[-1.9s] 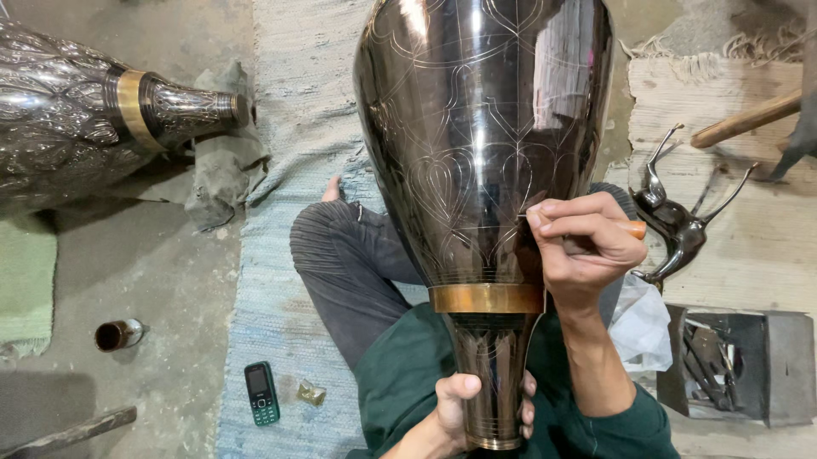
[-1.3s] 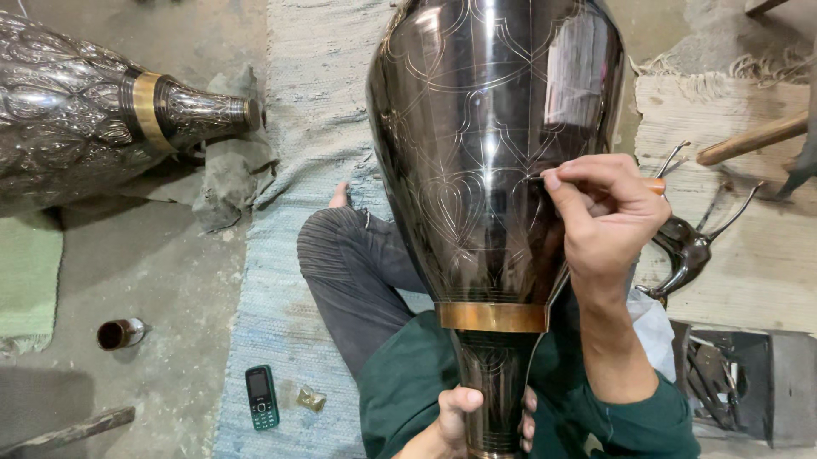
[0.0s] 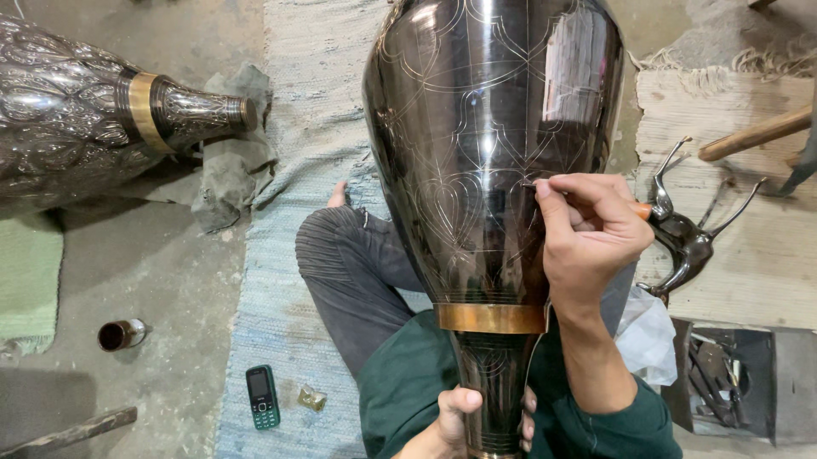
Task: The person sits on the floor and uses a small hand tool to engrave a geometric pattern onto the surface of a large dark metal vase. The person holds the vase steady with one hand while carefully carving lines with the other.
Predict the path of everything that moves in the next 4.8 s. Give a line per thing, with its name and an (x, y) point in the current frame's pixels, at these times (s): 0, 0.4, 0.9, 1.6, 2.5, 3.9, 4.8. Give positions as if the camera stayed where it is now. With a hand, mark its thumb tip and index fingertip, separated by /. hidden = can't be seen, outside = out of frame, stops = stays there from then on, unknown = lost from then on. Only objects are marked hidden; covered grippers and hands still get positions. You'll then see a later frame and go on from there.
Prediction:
right hand: (543, 182)/(552, 184) (542, 183)/(550, 187) (540, 183)/(548, 190) (531, 187)/(535, 198) (532, 188)/(537, 194) (527, 194)/(535, 200) (533, 200)/(541, 208)

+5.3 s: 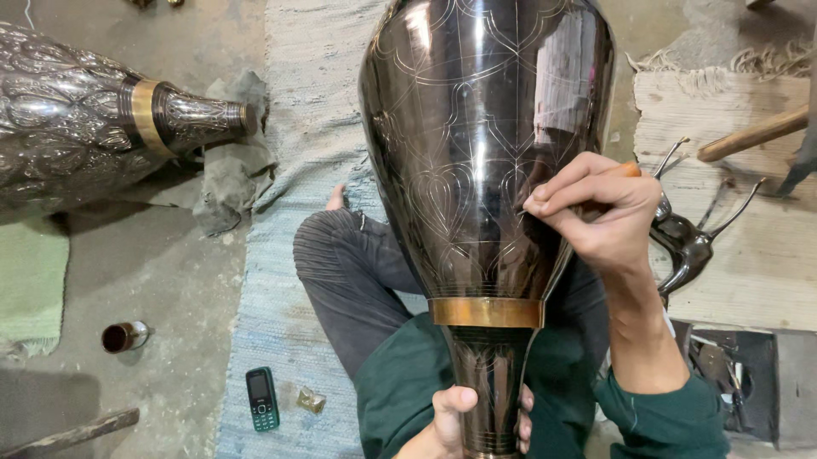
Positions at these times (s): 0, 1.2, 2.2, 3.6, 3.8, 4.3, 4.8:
orange-handled engraving tool: (580, 189) (589, 159) (595, 178) (598, 202) (596, 205) (594, 208) (594, 214)
right hand: (537, 195)/(545, 200) (536, 163)/(547, 174) (544, 176)/(557, 186) (547, 188)/(555, 205) (547, 191)/(555, 204) (545, 194)/(554, 207) (544, 200)/(552, 211)

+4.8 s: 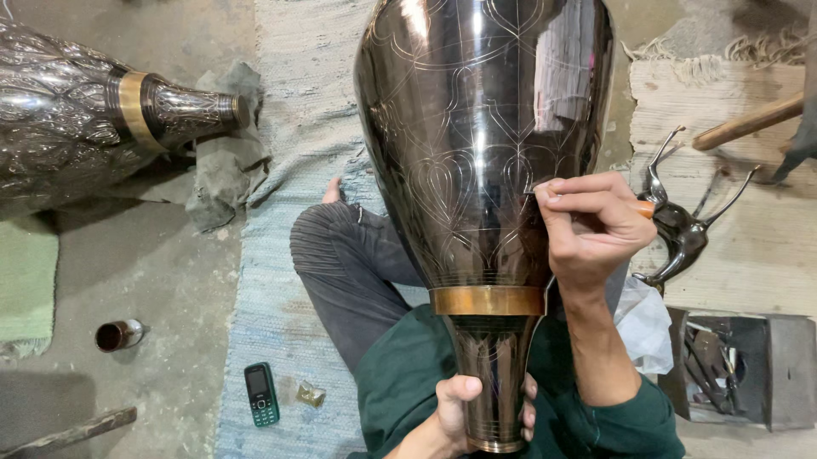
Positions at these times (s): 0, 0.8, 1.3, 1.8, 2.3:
orange-handled engraving tool: (591, 200) (585, 209) (577, 187) (559, 180) (553, 179)
right hand: (541, 188)/(550, 199) (534, 197)/(546, 210) (534, 173)/(546, 166) (515, 170)/(522, 166) (507, 168)/(514, 166)

